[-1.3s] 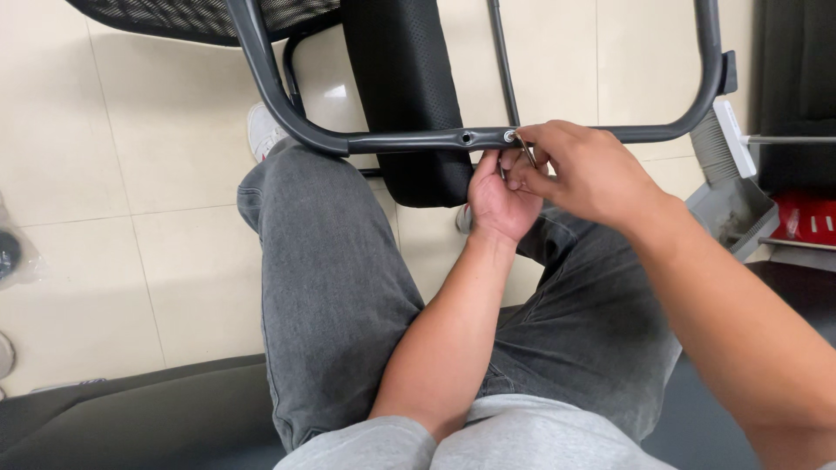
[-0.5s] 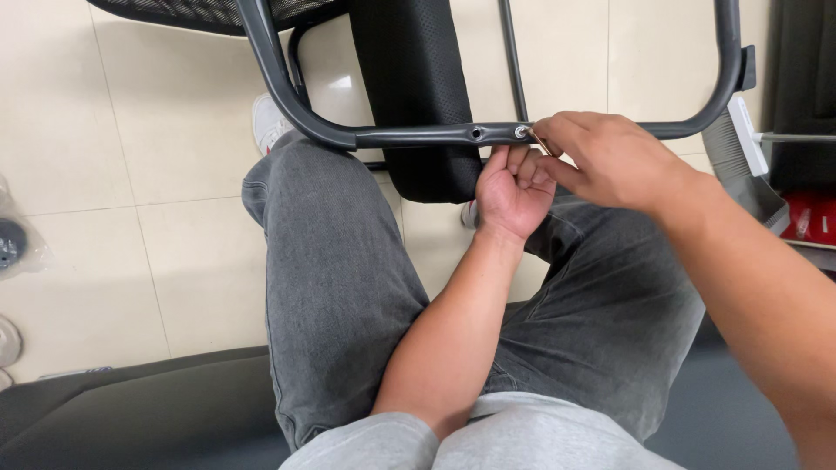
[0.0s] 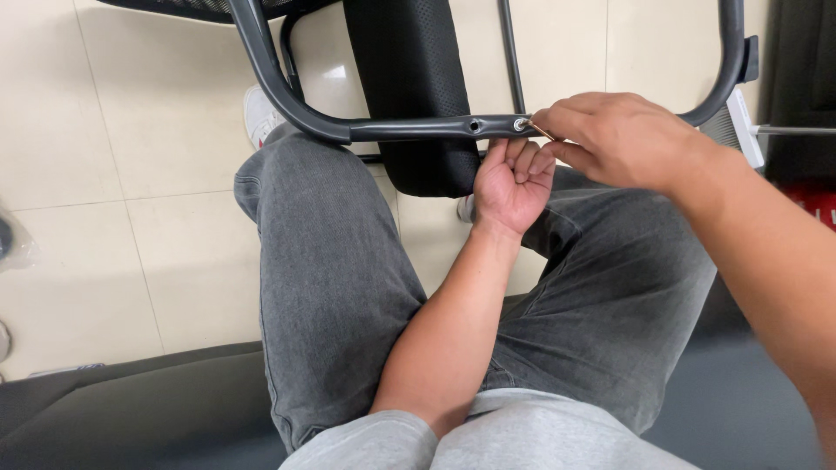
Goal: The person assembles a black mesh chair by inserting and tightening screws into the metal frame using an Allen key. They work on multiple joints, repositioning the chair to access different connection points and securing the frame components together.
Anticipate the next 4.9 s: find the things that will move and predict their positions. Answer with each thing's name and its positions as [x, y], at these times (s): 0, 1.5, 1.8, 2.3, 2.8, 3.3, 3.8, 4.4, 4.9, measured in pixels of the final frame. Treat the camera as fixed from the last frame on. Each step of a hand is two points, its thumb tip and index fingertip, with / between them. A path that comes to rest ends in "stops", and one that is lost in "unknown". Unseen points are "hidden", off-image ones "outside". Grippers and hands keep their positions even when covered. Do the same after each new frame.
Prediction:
black mesh chair with metal frame: [410, 72] [401, 78] [401, 74] [407, 76] [414, 75] [413, 78] [427, 78] [414, 78] [414, 79]
metal Allen key: [542, 132] [531, 129] [526, 128] [519, 151] [489, 130] [519, 93] [523, 105] [502, 92] [495, 103]
right hand: [554, 155]/[541, 124] [530, 143]/[550, 166] [523, 135]/[531, 168] [523, 172]/[528, 159] [489, 139]/[507, 105] [507, 105]/[509, 80] [537, 123]/[507, 81] [510, 123]/[512, 95] [514, 133]/[513, 109]

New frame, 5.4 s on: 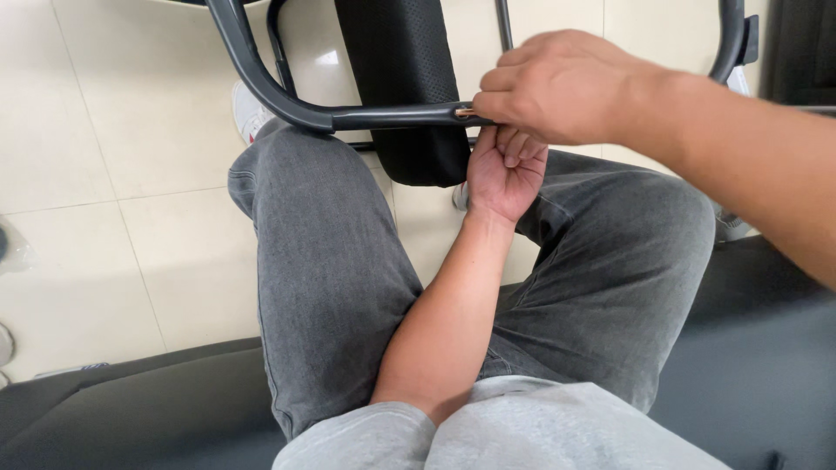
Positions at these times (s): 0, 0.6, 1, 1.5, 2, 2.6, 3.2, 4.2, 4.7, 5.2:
black mesh chair with metal frame: [400, 65] [394, 52] [401, 49] [407, 51] [411, 45] [409, 31] outside outside outside outside
metal Allen key: [468, 112] [474, 115] [479, 117] [529, 120] [540, 83] [515, 86] [572, 48] hidden hidden hidden
left hand: [494, 103]/[500, 122] [488, 106]/[517, 103] [498, 115]/[524, 112] [495, 97]/[504, 127] [500, 99]/[510, 115] [489, 102]/[499, 116] [465, 155]/[471, 157] [372, 80]/[383, 119] outside [425, 57]/[448, 92]
right hand: [509, 120]/[487, 105] [452, 96]/[472, 107] [459, 114]/[480, 117] [527, 154]/[533, 122] [602, 52]/[579, 45] [551, 74]/[542, 66] [561, 23]/[547, 58] [664, 75]/[646, 88] unknown

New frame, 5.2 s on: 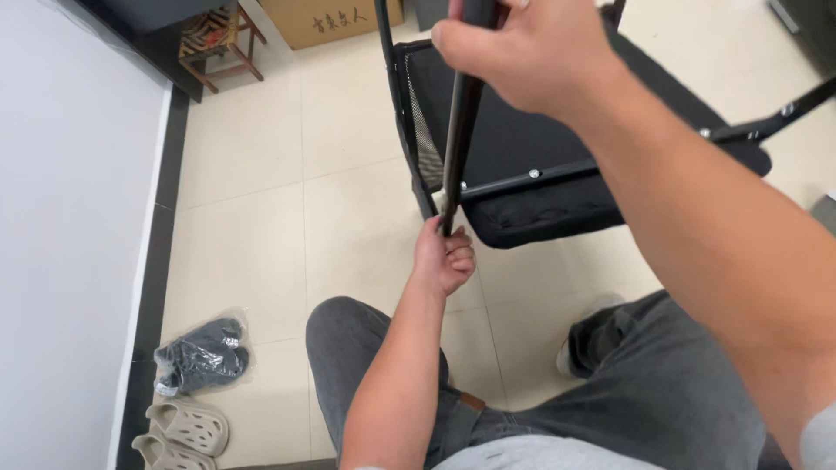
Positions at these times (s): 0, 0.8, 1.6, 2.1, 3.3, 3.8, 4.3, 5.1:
black mesh chair with metal frame: [536, 131] [544, 188] [524, 173] [515, 177] [429, 172] [413, 171] [413, 161] [503, 170]
metal Allen key: hidden [447, 345] [385, 295] hidden hidden hidden [433, 251] [437, 230]
left hand: [437, 213]/[451, 230] [423, 257]/[431, 253] [424, 281]/[400, 254] [421, 258]/[410, 265] [391, 259]/[394, 248] [390, 260]/[392, 249] [391, 261]/[395, 259] [387, 259]/[387, 250]
right hand: [427, 49]/[451, 47] [414, 324]/[435, 315] [361, 286]/[375, 259] [449, 186]/[456, 203] [411, 263]/[417, 254] [413, 265]/[406, 262] [406, 269]/[399, 263] [435, 222]/[438, 225]

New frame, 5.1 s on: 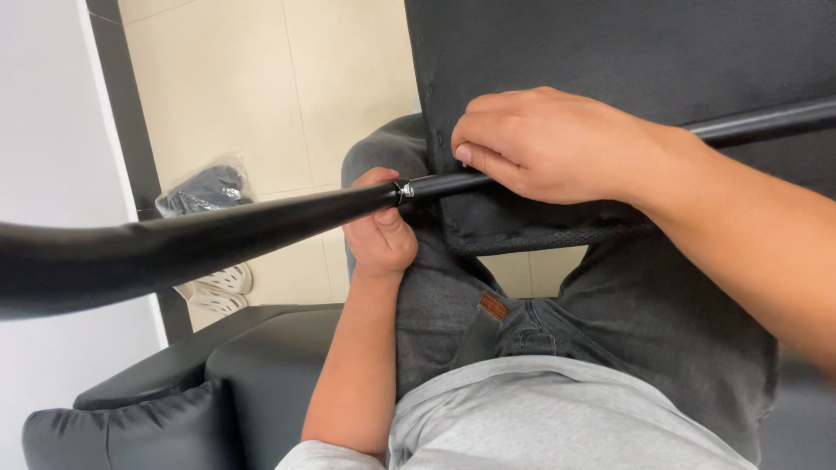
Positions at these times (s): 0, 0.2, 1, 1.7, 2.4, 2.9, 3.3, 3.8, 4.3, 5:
black mesh chair with metal frame: [601, 85] [609, 77] [486, 207] [277, 371] [277, 371] [277, 371] [277, 371] [277, 371] [277, 371] [332, 221]
metal Allen key: [464, 163] [465, 162] [475, 219] [482, 264] [380, 294] [353, 364] [369, 389] [369, 382] [383, 368] hidden
silver screw: hidden hidden [403, 238] [414, 280] [403, 310] hidden hidden hidden hidden [387, 196]
left hand: [391, 203]/[391, 175] [390, 204]/[391, 177] [415, 208]/[394, 188] [423, 273]/[433, 250] [371, 281]/[386, 310] [362, 373]/[380, 358] [362, 455]/[362, 444] [368, 455]/[368, 458] [349, 361]/[373, 345] [372, 209]/[405, 209]
right hand: [461, 155]/[465, 150] [461, 157]/[460, 152] [537, 140]/[536, 126] [500, 239]/[488, 232] [422, 292]/[406, 273] [344, 399]/[344, 382] [368, 374]/[365, 375] [369, 368]/[364, 367] [388, 356]/[369, 353] [427, 202]/[423, 179]

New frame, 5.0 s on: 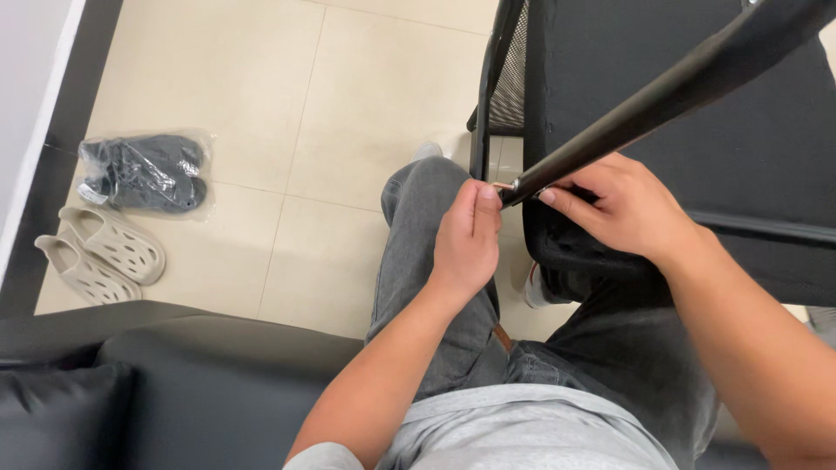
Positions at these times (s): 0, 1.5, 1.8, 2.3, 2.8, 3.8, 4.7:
black mesh chair with metal frame: [660, 131] [648, 142] [647, 145] [632, 145] [646, 142] [670, 145] [720, 193]
left hand: [491, 189]/[503, 206] [494, 187]/[512, 206] [492, 190]/[495, 217] [494, 194]/[497, 207] [491, 178]/[504, 225] [496, 184]/[498, 232] [476, 194]/[479, 211]
right hand: [546, 201]/[545, 185] [539, 208]/[534, 192] [537, 210]/[532, 195] [534, 210]/[527, 192] [529, 219]/[520, 199] [536, 218]/[524, 207] [687, 347]/[711, 319]

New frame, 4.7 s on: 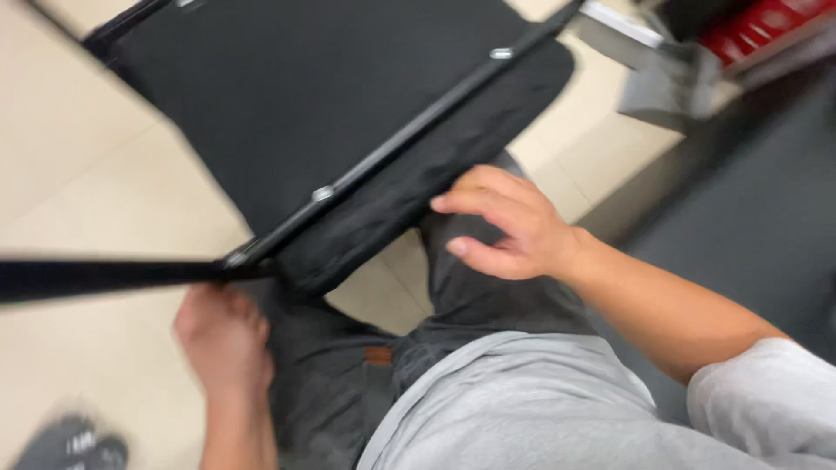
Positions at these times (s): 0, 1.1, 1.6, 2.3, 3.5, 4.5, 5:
black mesh chair with metal frame: [333, 117] [320, 96] [337, 127] [321, 119] [281, 183] [272, 231] [272, 223]
black-handled screwdriver: hidden [724, 187] [331, 220] [250, 238] [238, 305] [301, 364] [312, 350]
left hand: [211, 285]/[228, 298] [198, 285]/[227, 302] [196, 286]/[250, 300] [193, 273]/[226, 309] [191, 319]/[252, 325] [206, 348]/[272, 330] [196, 337]/[262, 322]
right hand: [458, 240]/[446, 206] [740, 180]/[752, 150] [352, 214]/[314, 212] [280, 233]/[260, 223] [248, 314]/[219, 286] [267, 318]/[240, 338] [281, 328]/[265, 317]

